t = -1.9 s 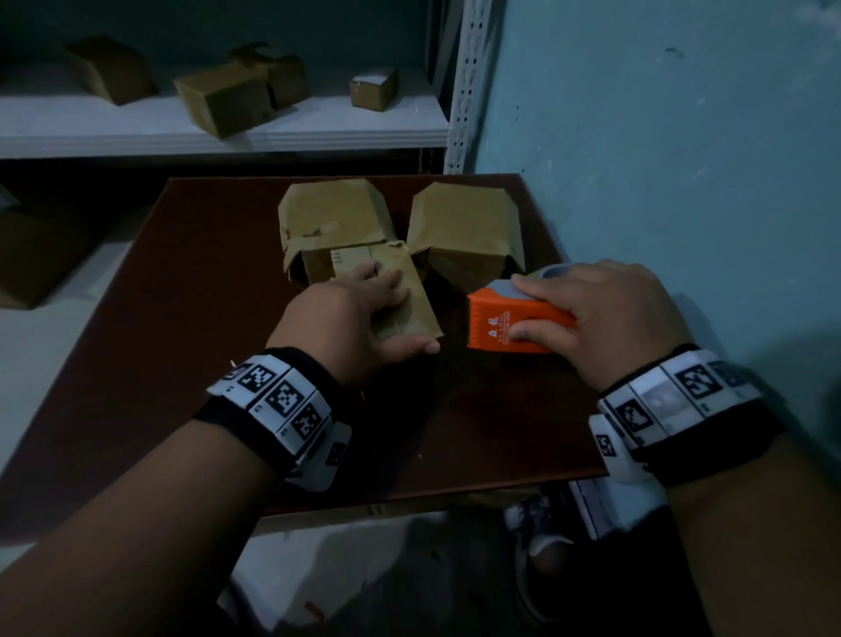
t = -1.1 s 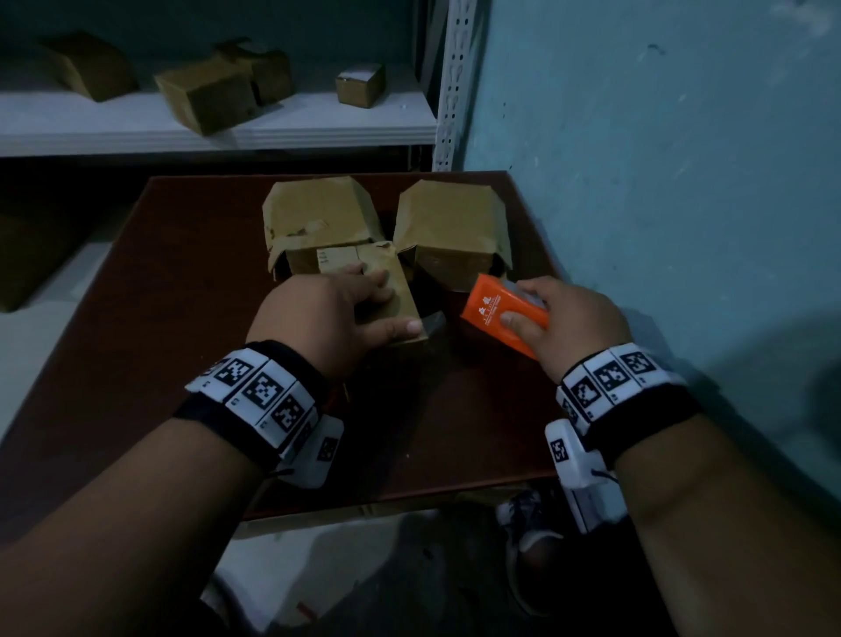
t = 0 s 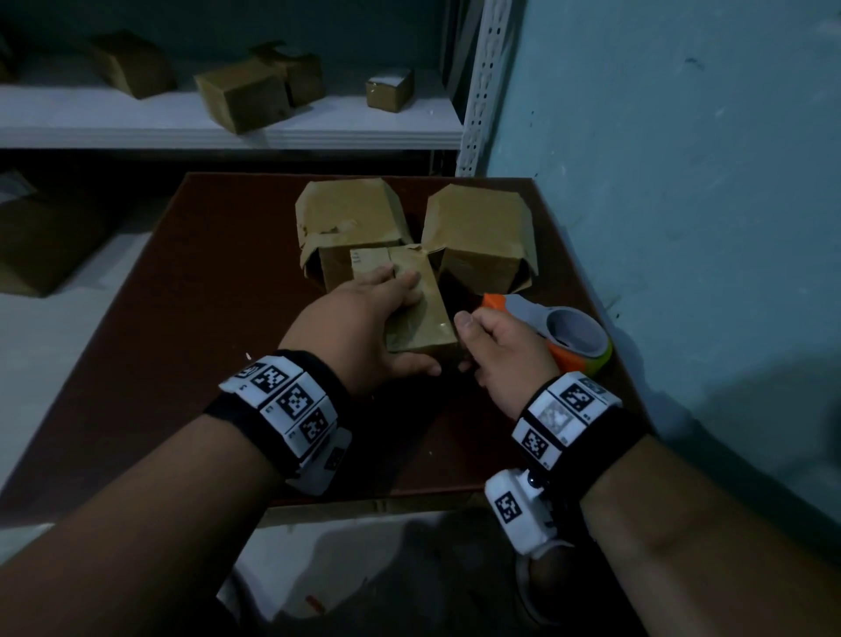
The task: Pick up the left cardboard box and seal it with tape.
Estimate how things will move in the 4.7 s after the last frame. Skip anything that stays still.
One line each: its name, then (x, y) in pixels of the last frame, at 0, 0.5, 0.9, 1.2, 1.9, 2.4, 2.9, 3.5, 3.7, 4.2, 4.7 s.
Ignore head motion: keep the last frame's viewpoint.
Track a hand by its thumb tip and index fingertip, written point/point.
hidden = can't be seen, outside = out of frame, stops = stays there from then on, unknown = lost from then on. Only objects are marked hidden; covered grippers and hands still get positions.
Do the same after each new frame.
small brown cardboard box: (406, 302) (406, 303) (404, 304) (398, 305) (400, 307) (399, 305) (399, 307) (398, 318) (399, 313) (385, 309) (383, 310)
left hand: (436, 369)/(417, 282) (438, 370)/(416, 282) (433, 379)/(418, 281) (420, 335)/(396, 259) (357, 291)/(354, 254) (422, 332)/(343, 261) (430, 372)/(339, 264) (374, 373)/(376, 277) (400, 375)/(384, 297) (360, 350)/(376, 294) (336, 310)/(350, 278)
right hand: (459, 314)/(463, 350) (478, 289)/(459, 295) (467, 277)/(454, 260) (438, 289)/(447, 260) (457, 287)/(442, 264) (452, 284)/(436, 267) (440, 285)/(436, 263) (438, 308)/(464, 268) (433, 313)/(478, 262) (438, 307)/(471, 273) (441, 302)/(445, 294)

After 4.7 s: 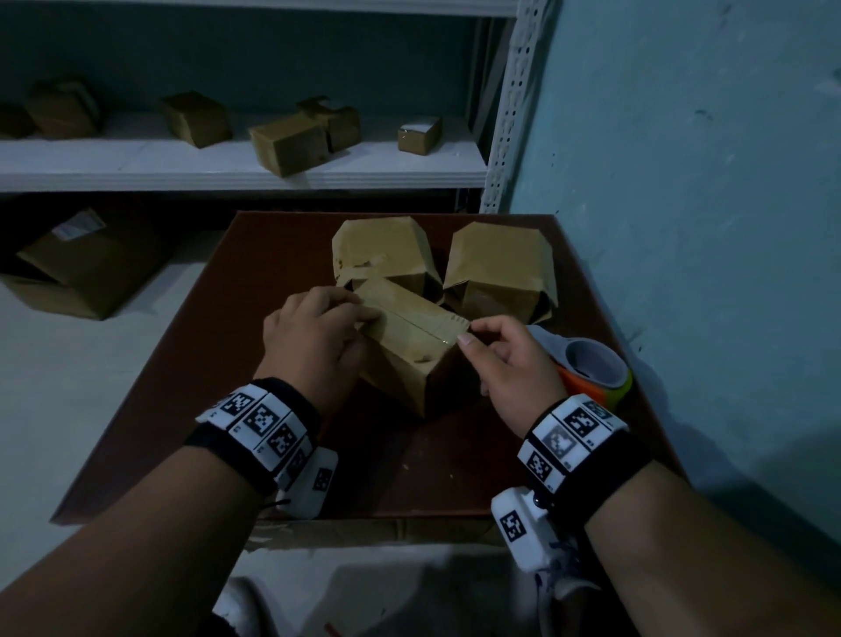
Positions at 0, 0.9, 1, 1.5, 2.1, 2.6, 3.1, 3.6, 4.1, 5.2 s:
orange tape dispenser: (581, 365) (581, 365) (581, 365) (558, 367) (550, 350) (488, 383) (536, 377) (516, 391) (501, 382) (523, 357)
left hand: (367, 337)/(380, 308) (415, 367)/(397, 296) (401, 338)/(384, 285) (370, 302)/(363, 273) (399, 306)/(398, 278) (407, 332)/(403, 339) (367, 331)/(360, 341) (381, 375)/(362, 378) (384, 368)/(353, 348) (435, 380)/(426, 326)
right hand: (464, 332)/(468, 325) (512, 302)/(514, 327) (527, 311)/(534, 327) (525, 376)/(554, 339) (534, 336)/(531, 283) (484, 361)/(479, 299) (522, 358)/(513, 302) (504, 382)/(503, 325) (492, 379)/(492, 326) (509, 375)/(504, 326)

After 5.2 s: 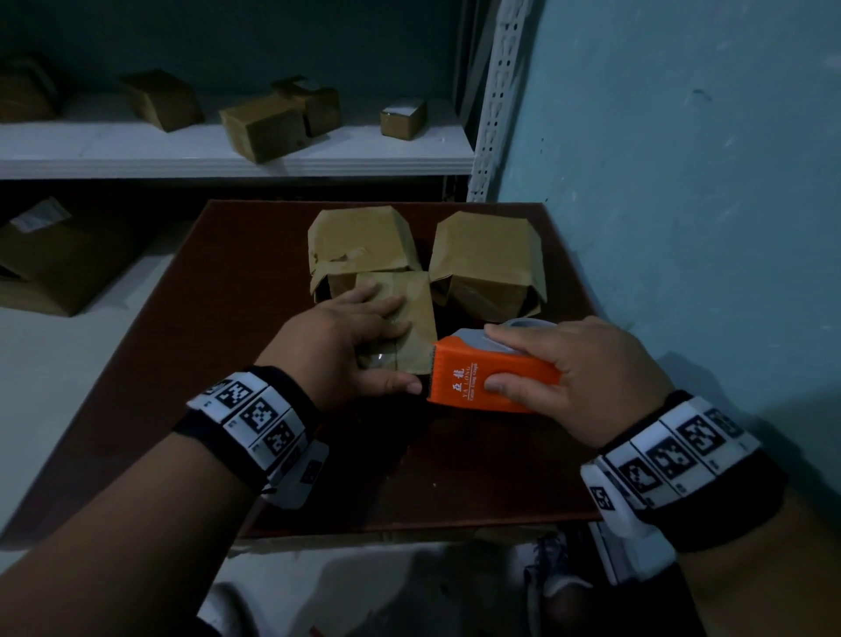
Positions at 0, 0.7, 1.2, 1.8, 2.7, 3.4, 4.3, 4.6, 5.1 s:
small brown cardboard box: (397, 328) (401, 331) (401, 330) (401, 333) (393, 349) (389, 339) (396, 340) (386, 333) (246, 298)
orange tape dispenser: (506, 370) (531, 364) (532, 358) (532, 354) (544, 374) stops
left hand: (415, 386)/(406, 325) (450, 387)/(403, 335) (446, 383)/(400, 340) (439, 362)/(402, 342) (351, 303)/(345, 260) (407, 401)/(337, 304) (397, 423)/(336, 299) (394, 411)/(349, 294) (250, 366)/(222, 274)
right hand: (493, 381)/(489, 325) (521, 373)/(515, 327) (509, 361)/(510, 318) (513, 347)/(531, 315) (457, 296)/(464, 278) (431, 321)/(422, 312) (386, 372)/(428, 310) (377, 368)/(409, 306) (283, 306)/(304, 294)

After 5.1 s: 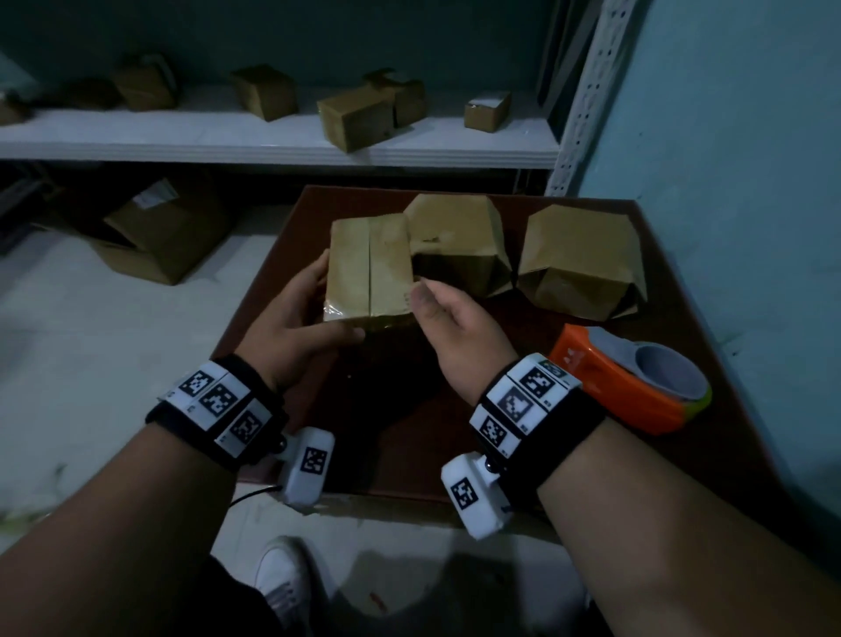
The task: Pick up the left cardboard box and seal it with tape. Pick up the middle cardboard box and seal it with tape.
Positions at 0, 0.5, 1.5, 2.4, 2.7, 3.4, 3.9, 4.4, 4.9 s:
small brown cardboard box: (371, 273) (317, 280) (311, 268) stops
brown cardboard box with torn patch: (457, 242) (457, 242) (457, 242) (455, 240) (450, 257) (459, 306) (457, 327) (471, 336) (490, 346)
left hand: (372, 335)/(344, 251) (306, 318)/(270, 266) (323, 287)/(311, 274) (423, 214)/(422, 235) (435, 260)/(416, 267) (447, 369)/(452, 372) (403, 273)/(387, 255) (435, 300)/(433, 280) (461, 328)/(441, 314)
right hand: (415, 282)/(416, 274) (349, 276)/(342, 291) (400, 247)/(389, 267) (531, 217)/(499, 245) (529, 216)/(499, 253) (484, 331)/(498, 318) (489, 359)/(502, 342) (524, 343)/(533, 333) (558, 329)/(558, 335)

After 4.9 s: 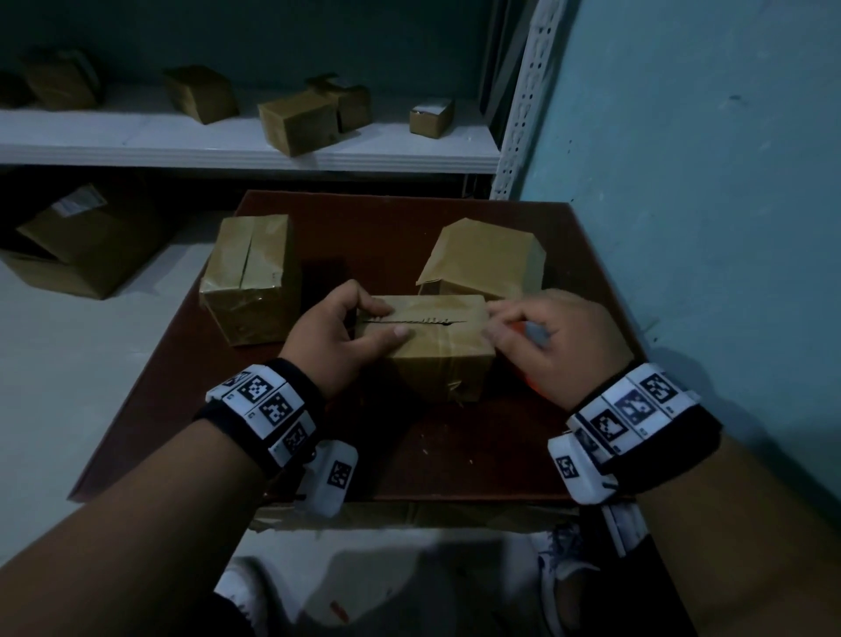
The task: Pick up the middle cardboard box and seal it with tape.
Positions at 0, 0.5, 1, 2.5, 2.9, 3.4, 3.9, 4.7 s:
orange tape dispenser: (528, 357) (556, 365) (581, 299) (436, 290) (432, 283) (427, 272) (407, 249) (488, 230)
brown cardboard box with torn patch: (427, 343) (437, 344) (431, 352) (407, 360) stops
left hand: (401, 328)/(382, 315) (402, 327)/(385, 314) (413, 334)/(394, 319) (416, 283)/(410, 257) (416, 279)/(436, 273) (412, 280)/(432, 280) (413, 273)/(418, 272) (388, 239)/(358, 224)
right hand: (489, 324)/(492, 329) (523, 361)/(549, 319) (578, 256)/(581, 284) (453, 239)/(497, 286) (457, 231)/(492, 269) (455, 224)/(491, 257) (452, 204)/(483, 237) (494, 223)/(517, 217)

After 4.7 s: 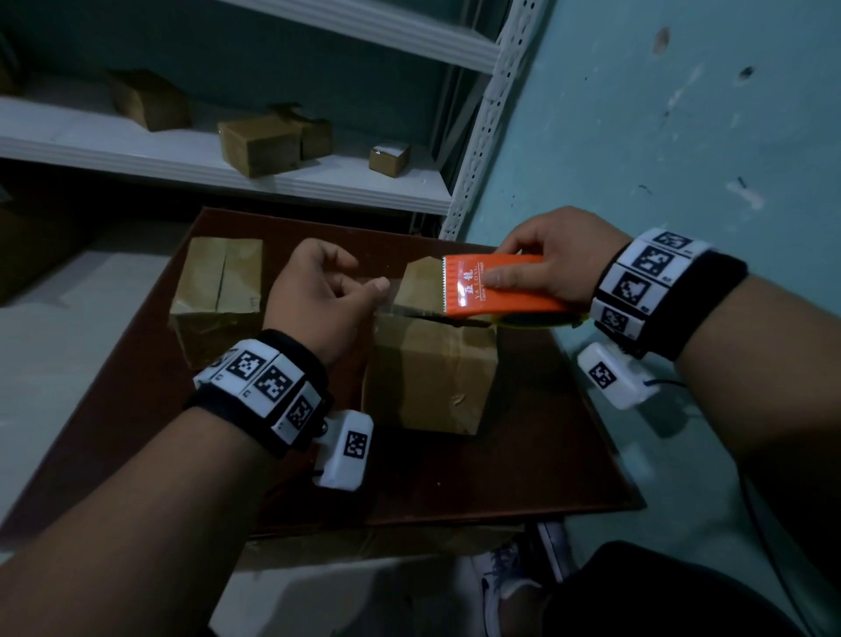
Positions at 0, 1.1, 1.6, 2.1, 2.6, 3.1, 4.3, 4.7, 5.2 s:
orange tape dispenser: (510, 290) (492, 348) (481, 353) (476, 357) (474, 356) (533, 375) (557, 403) (543, 392) (534, 398)
brown cardboard box with torn patch: (431, 369) (431, 369) (431, 369) (431, 369) (436, 404) (437, 406) (444, 407) stops
left hand: (380, 276)/(353, 261) (365, 339)/(338, 316) (366, 349)/(344, 339) (363, 330)/(344, 336) (383, 304)/(394, 306) (410, 340)/(400, 348) (457, 381)/(405, 358) stops
right hand: (479, 272)/(492, 267) (454, 328)/(476, 328) (442, 339)/(482, 341) (433, 344)/(484, 347) (432, 341)/(485, 344) (491, 356)/(525, 358) (525, 393)/(565, 386) (528, 386)/(548, 380) (525, 349)/(528, 349)

